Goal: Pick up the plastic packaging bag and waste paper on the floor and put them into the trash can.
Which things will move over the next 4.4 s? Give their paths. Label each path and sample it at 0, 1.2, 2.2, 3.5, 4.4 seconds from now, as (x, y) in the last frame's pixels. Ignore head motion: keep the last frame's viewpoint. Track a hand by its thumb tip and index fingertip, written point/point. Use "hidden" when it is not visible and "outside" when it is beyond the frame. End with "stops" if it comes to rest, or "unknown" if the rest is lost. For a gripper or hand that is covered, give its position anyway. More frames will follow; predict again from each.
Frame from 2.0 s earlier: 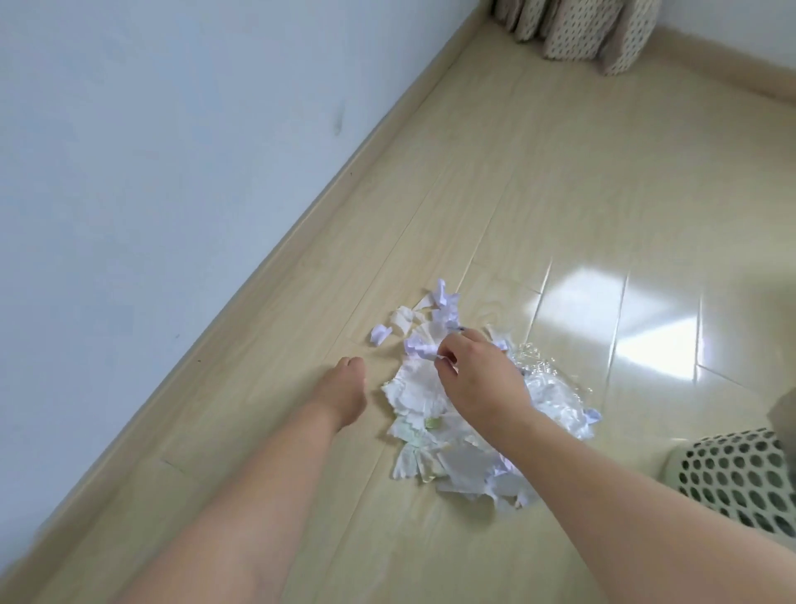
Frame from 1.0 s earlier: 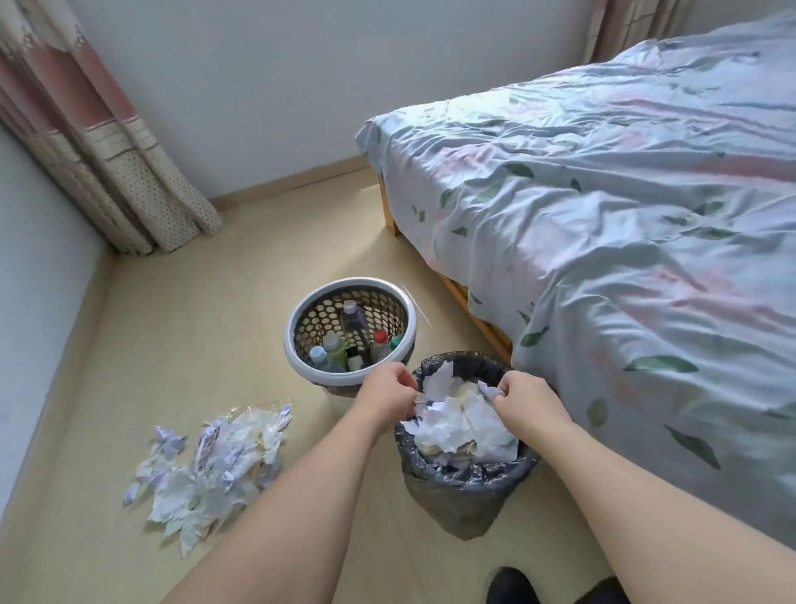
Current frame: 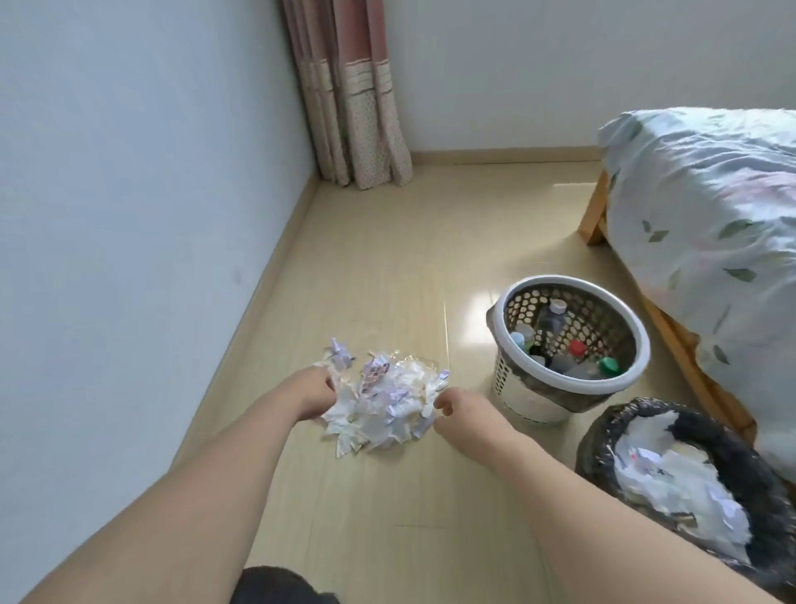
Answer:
thin lavender paper scrap: hidden (390, 392) (382, 399) (736, 498) hidden
left hand: (323, 396)/(329, 405) (327, 409)/(330, 413) (314, 389)/(310, 403) (672, 440)/(674, 448) (291, 401)/(299, 408)
right hand: (445, 418)/(435, 400) (386, 409)/(387, 408) (393, 385)/(386, 391) (754, 474)/(738, 476) (395, 409)/(388, 396)

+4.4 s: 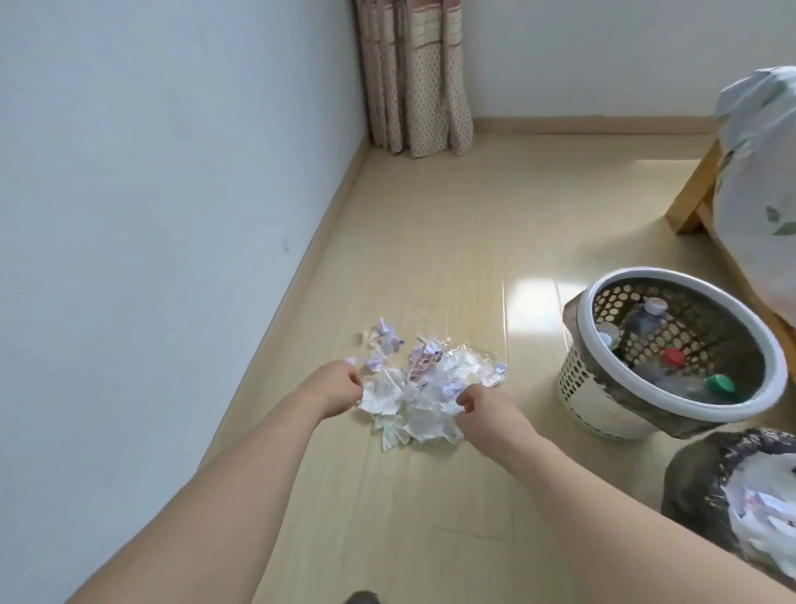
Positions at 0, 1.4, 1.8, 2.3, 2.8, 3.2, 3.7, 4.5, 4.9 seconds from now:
large white tissue: (381, 394) (345, 416) (330, 401) (476, 355) outside (729, 503) hidden hidden hidden
flat white paper piece: hidden hidden (504, 511) (504, 511) (504, 511) (504, 511) (504, 511) (504, 511) (501, 528)
small white tissue strip: hidden hidden (431, 379) (608, 387) outside hidden hidden hidden hidden
left hand: (350, 390)/(357, 398) (331, 392)/(334, 373) (313, 381)/(325, 372) (473, 343)/(478, 329) outside outside (774, 543)/(759, 506) (498, 452)/(497, 437) (470, 500)/(465, 471)
right hand: (469, 414)/(458, 396) (435, 375)/(437, 388) (452, 359)/(453, 374) (652, 350)/(637, 364) outside outside outside (585, 490)/(575, 466) (512, 520)/(521, 499)

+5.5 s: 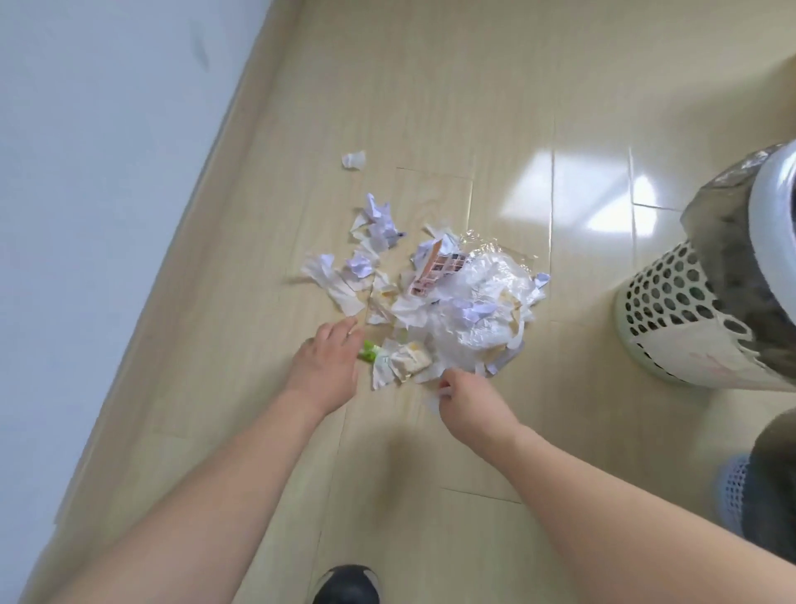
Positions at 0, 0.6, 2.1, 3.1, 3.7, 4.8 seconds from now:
green wrapper: (367, 352) (311, 394) outside hidden hidden hidden
flat white paper piece: (434, 400) (459, 409) hidden hidden hidden hidden
folded lavender paper scrap: (384, 233) (384, 233) (384, 233) (384, 233) (383, 227) (434, 179)
left hand: (346, 371)/(360, 338) (287, 426)/(295, 426) outside (315, 205)/(310, 183) (356, 183)/(348, 164) (342, 176)/(343, 172)
right hand: (451, 393)/(443, 397) (480, 401)/(466, 405) outside (403, 233)/(399, 224) (385, 224)/(396, 228) (444, 174)/(445, 185)

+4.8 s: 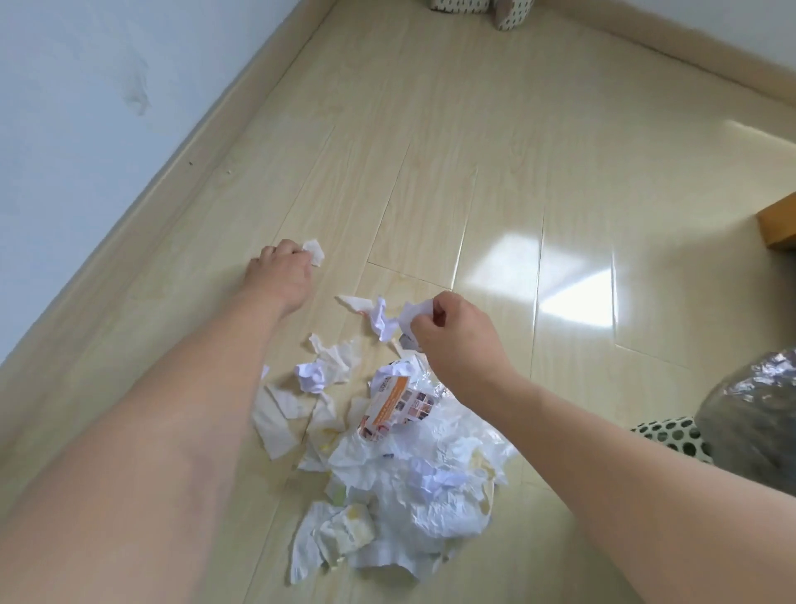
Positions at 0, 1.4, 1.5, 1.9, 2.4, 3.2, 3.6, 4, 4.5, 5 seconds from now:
folded lavender paper scrap: (415, 319) outside hidden hidden hidden hidden hidden hidden hidden hidden
twisted lavender paper scrap: (381, 319) (381, 319) (381, 319) (381, 319) (381, 319) (374, 310) (357, 308) (378, 335) (790, 552) hidden
long white tissue strip: (272, 423) (272, 423) (272, 423) (272, 423) (272, 423) (263, 423) (260, 416) (244, 402) (424, 425) outside
left hand: (302, 265)/(305, 255) outside outside unknown
right hand: (429, 317)/(428, 332) outside outside unknown

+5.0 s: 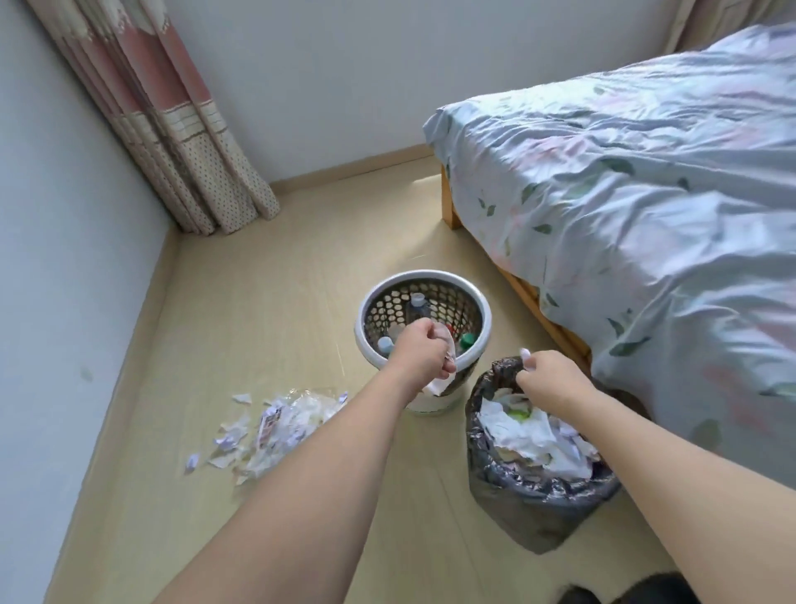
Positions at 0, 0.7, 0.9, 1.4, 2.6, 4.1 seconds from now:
twisted lavender paper scrap: (526, 356) (594, 434) hidden hidden hidden hidden
long white tissue strip: (444, 357) (531, 395) stops
left hand: (433, 344)/(445, 341) (529, 393)/(537, 387) (491, 380)/(502, 375) (222, 400)/(238, 398) (192, 458)/(198, 458) (490, 415)/(501, 418)
right hand: (526, 373)/(520, 368) (610, 417)/(595, 424) (568, 396)/(558, 402) (303, 388)/(304, 370) (250, 385)/(248, 390) (589, 410)/(586, 413)

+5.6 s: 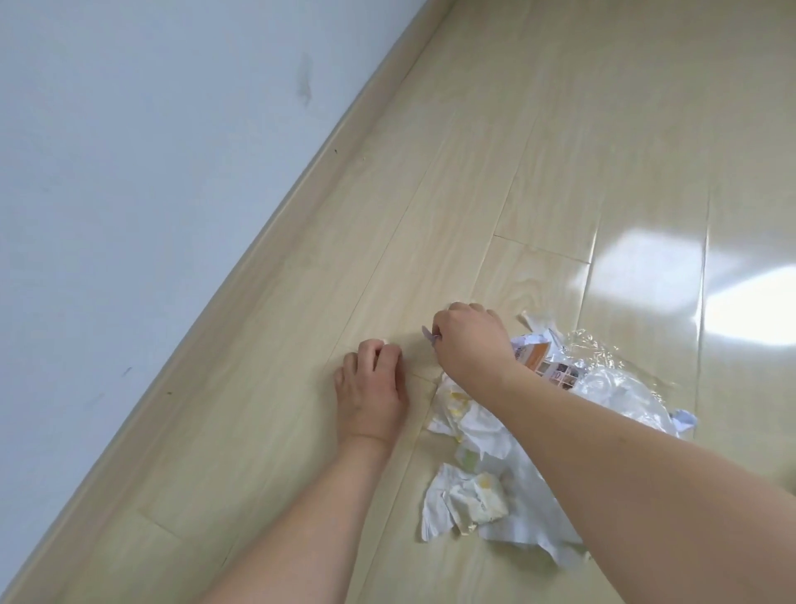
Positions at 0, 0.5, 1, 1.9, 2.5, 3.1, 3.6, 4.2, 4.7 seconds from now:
orange and white printed card: (547, 365) (547, 365) (547, 365) (547, 365) (547, 365) (528, 369) hidden hidden hidden
crumpled lavender paper ball: (429, 335) outside hidden hidden hidden hidden hidden hidden hidden
crumpled white tissue piece: (465, 324) (465, 324) (465, 324) (465, 324) (465, 324) (415, 328) hidden hidden hidden
left hand: (394, 366)/(395, 365) (475, 423)/(485, 433) unknown
right hand: (434, 323)/(443, 336) outside unknown

